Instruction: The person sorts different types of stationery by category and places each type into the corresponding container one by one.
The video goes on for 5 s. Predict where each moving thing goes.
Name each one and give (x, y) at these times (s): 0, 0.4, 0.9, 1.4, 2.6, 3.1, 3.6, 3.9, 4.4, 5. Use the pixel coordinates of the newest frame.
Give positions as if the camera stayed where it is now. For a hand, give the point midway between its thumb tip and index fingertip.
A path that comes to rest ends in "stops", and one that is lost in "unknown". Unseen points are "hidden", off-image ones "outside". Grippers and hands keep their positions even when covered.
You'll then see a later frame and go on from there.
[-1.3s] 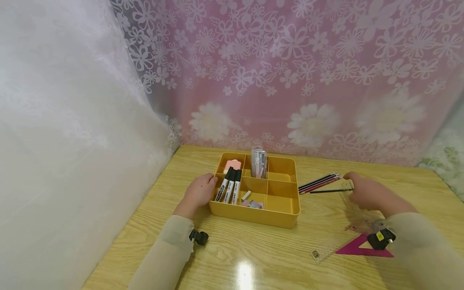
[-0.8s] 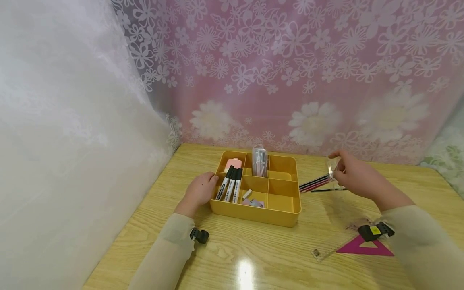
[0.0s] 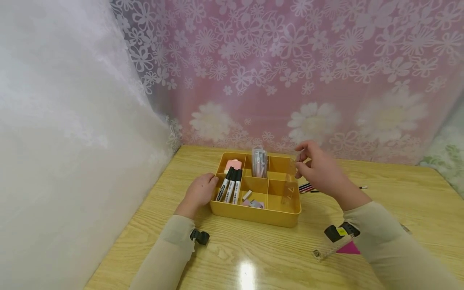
clear straight ruler: (291, 179) (281, 185) (276, 189) stops
clear orange set square: (361, 225) (361, 225) (361, 225) (361, 225) (362, 224) (361, 224) (355, 210) (334, 196) (294, 190) (283, 203)
right hand: (298, 157) (284, 172) (289, 170) (324, 177) (367, 224) (368, 223) (361, 206) (340, 193) (306, 188) (306, 191)

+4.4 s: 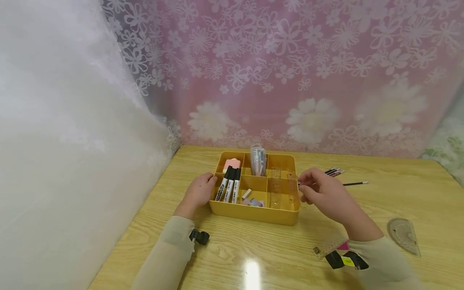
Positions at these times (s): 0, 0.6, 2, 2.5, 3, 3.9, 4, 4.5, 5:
clear orange set square: (291, 188) (282, 202) stops
clear gray protractor: (404, 235) (404, 235) hidden hidden (398, 228) (343, 197) (335, 197) (299, 193) (284, 201)

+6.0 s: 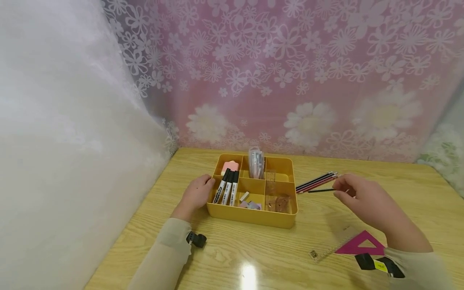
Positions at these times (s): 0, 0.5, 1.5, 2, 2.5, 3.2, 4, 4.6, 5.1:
clear yellowish ruler with label: (333, 243) (327, 247) (324, 235) (325, 227) (327, 226) (328, 228) (328, 225) stops
right hand: (335, 192) (330, 230) (322, 232) (323, 228) (309, 226) (311, 224) (329, 223) (358, 231) (359, 230)

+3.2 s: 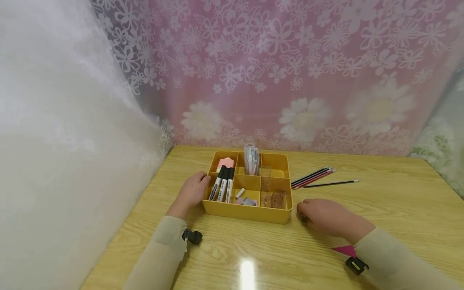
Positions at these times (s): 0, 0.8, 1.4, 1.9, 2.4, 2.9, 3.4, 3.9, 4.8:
clear yellowish ruler with label: (323, 223) (323, 220) (326, 220) (326, 221) (325, 213) (327, 206) (319, 173) (286, 179) (274, 186)
right hand: (306, 219) (324, 218) (353, 225) (354, 224) (351, 224) (350, 199) (326, 164) (295, 166) (317, 180)

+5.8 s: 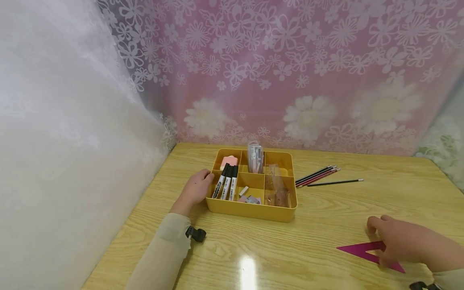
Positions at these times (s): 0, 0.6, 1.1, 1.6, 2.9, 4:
magenta set square: (373, 252) (352, 224) (349, 222) (350, 223) (322, 182) (277, 190)
right hand: (375, 248) (358, 221) (356, 218) (358, 219) (330, 180) (301, 173)

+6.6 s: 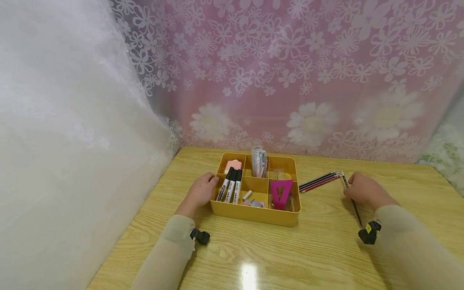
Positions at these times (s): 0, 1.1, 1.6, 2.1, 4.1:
black pencil: (352, 201) (298, 151) (280, 156) (278, 162) (278, 162)
right hand: (353, 190) (302, 142) (285, 148) (294, 151) unknown

